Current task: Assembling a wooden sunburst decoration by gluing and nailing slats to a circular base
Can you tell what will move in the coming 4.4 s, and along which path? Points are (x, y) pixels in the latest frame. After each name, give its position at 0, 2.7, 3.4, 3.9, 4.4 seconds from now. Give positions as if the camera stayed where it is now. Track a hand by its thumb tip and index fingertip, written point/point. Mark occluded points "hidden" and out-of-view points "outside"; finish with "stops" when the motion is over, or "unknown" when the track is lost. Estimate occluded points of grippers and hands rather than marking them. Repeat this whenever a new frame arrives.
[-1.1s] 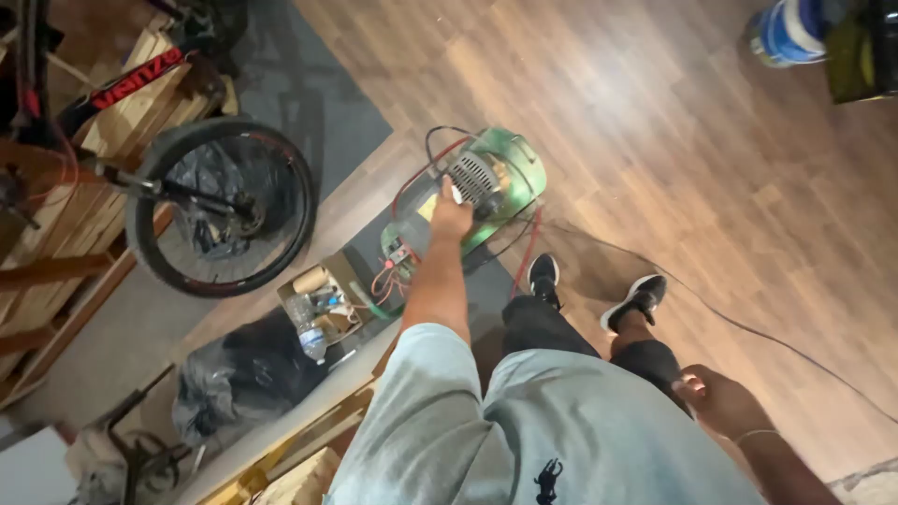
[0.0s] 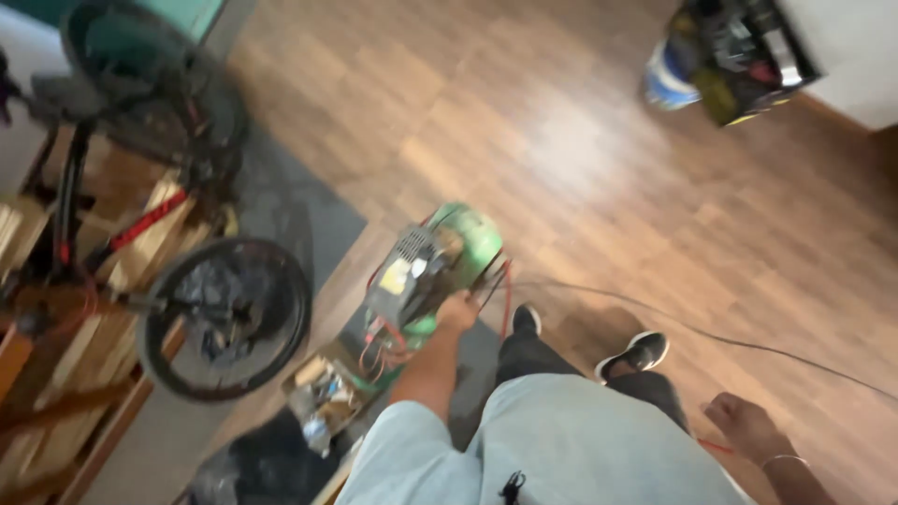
left hand: (477, 302)/(469, 300) outside unknown
right hand: (707, 406)/(717, 424) outside outside outside unknown

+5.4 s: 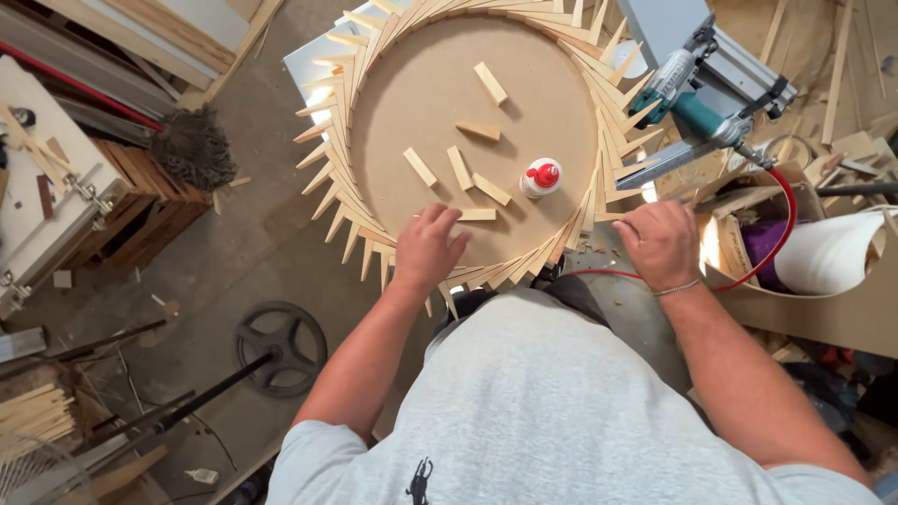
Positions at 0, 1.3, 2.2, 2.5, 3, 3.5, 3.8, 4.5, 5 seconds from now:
small tapered wooden slat: (477, 215) (564, 277) (584, 242) (593, 237) (597, 239) (596, 237) (596, 234) (606, 225) (609, 226)
left hand: (464, 238)/(459, 217) (556, 290)/(562, 271) (579, 250)/(564, 218) (583, 245)/(567, 218) (582, 244)/(569, 218) (569, 235)/(569, 218) (579, 234)/(569, 216) (589, 227)/(566, 214) (598, 228)/(578, 219)
right hand: (618, 221)/(626, 224) (576, 273)/(572, 270) (594, 233)/(592, 245) (593, 227)/(593, 233) (579, 235)/(573, 240) (576, 230)/(567, 238) (574, 229)/(566, 237) (682, 171)/(702, 165) (668, 125)/(697, 93)

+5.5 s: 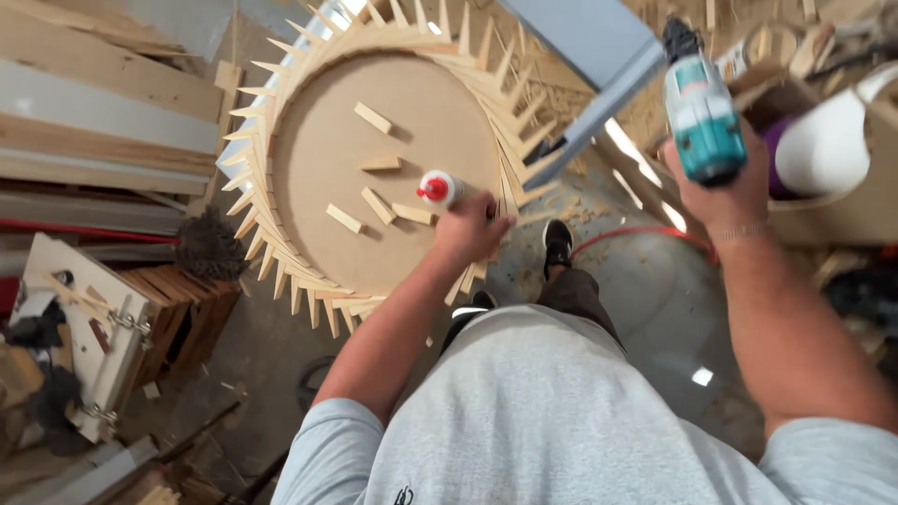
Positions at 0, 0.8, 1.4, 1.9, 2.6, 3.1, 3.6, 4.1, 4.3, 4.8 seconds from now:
teal and silver pneumatic nail gun: (702, 115) (541, 295) (541, 293) (546, 297) (640, 132) (576, 30) (572, 33) (586, 50) stops
small tapered wooden slat: (533, 217) (554, 283) (556, 286) (551, 284) (530, 268) (501, 230) stops
left hand: (512, 219)/(490, 220) (514, 222)/(491, 221) (513, 221)/(491, 221) (514, 223)/(492, 223) (516, 217)/(492, 222) (447, 235)/(447, 237) (455, 319)/(421, 284) (449, 303)/(429, 291) (465, 298)/(444, 289) (460, 241)/(438, 213)
right hand: (672, 141)/(689, 134) (525, 300)/(541, 283) (531, 292)/(540, 281) (532, 301)/(545, 296) (628, 172)/(658, 134) (596, 31)/(599, 3) (571, 79)/(597, 13) (570, 171)/(548, 193) (553, 194)/(526, 223) (565, 180)/(539, 204)

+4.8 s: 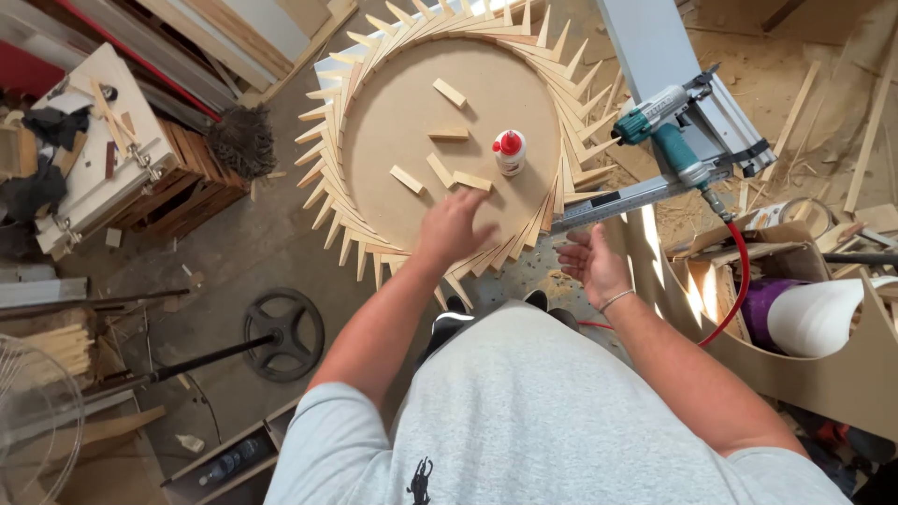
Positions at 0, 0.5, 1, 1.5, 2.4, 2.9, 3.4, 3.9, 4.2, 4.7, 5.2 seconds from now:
small tapered wooden slat: (473, 181) (502, 215) (526, 269) (575, 233) (575, 217) (572, 215) (576, 213) (576, 215) (560, 215) (577, 213) (582, 214)
left hand: (496, 229)/(490, 197) (488, 220)/(489, 211) (510, 273)/(504, 274) (538, 221)/(532, 204) (558, 210)/(541, 203) (555, 208)/(536, 204) (558, 212)/(538, 203) (559, 211)/(536, 203) (555, 212)/(534, 205) (558, 200)/(541, 203) (568, 207)/(543, 201)
right hand: (601, 227)/(569, 237) (572, 263)/(561, 260) (529, 277)/(532, 261) (578, 231)/(578, 227) (563, 215)/(557, 220) (559, 212)/(553, 222) (579, 218)/(557, 223) (565, 212)/(554, 225) (561, 211)/(573, 186) (649, 153)/(683, 135) (651, 147)/(688, 129)

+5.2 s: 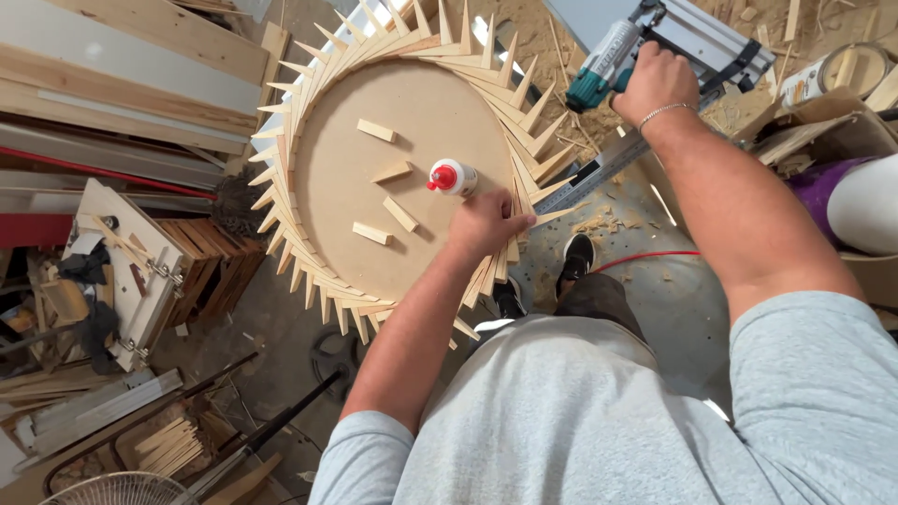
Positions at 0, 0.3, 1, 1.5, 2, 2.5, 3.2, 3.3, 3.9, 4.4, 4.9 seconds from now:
teal and silver pneumatic nail gun: (623, 62) (665, 45) (595, 310) (558, 294) (556, 297) (556, 302) (556, 296) (554, 295) (630, 269) (653, 63) (616, 40)
right hand: (614, 99)/(649, 64) (664, 62)/(680, 56) (583, 286)/(596, 274) (544, 295)/(553, 284) (537, 302)/(555, 278) (541, 303)/(553, 286) (547, 287)/(550, 279) (543, 289)/(555, 274) (602, 271)/(619, 282) (653, 103)/(687, 46) (605, 78)/(651, 19)

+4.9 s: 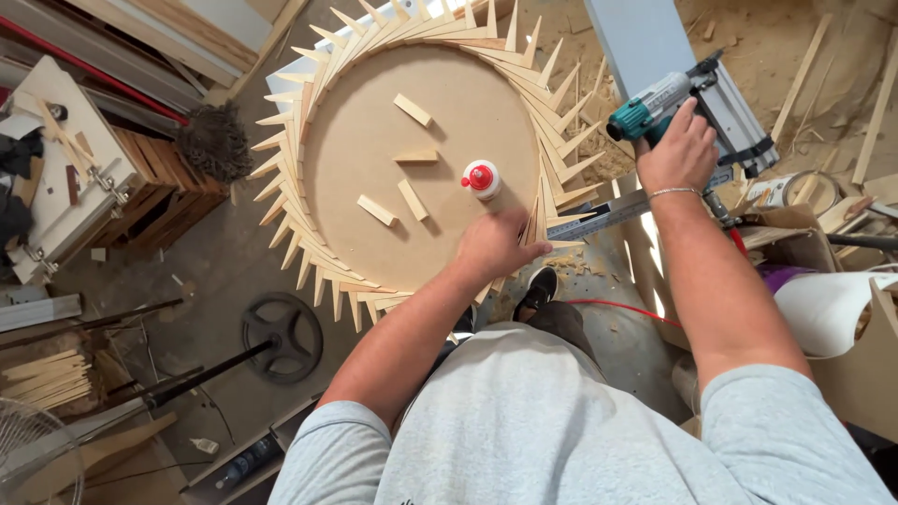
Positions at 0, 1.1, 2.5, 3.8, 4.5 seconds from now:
teal and silver pneumatic nail gun: (662, 107) (664, 127) (637, 110) (638, 164) (638, 164)
small tapered wooden slat: (413, 199) (425, 206) (448, 277) (496, 305) (542, 262)
left hand: (549, 247)/(515, 239) (420, 209)/(422, 204) (454, 286)/(453, 270) (483, 302)/(480, 289) (500, 258)/(495, 238)
right hand: (637, 137)/(696, 99) (671, 211)/(701, 191) (626, 155)/(650, 149) (498, 320)/(498, 303) (544, 262)/(545, 259)

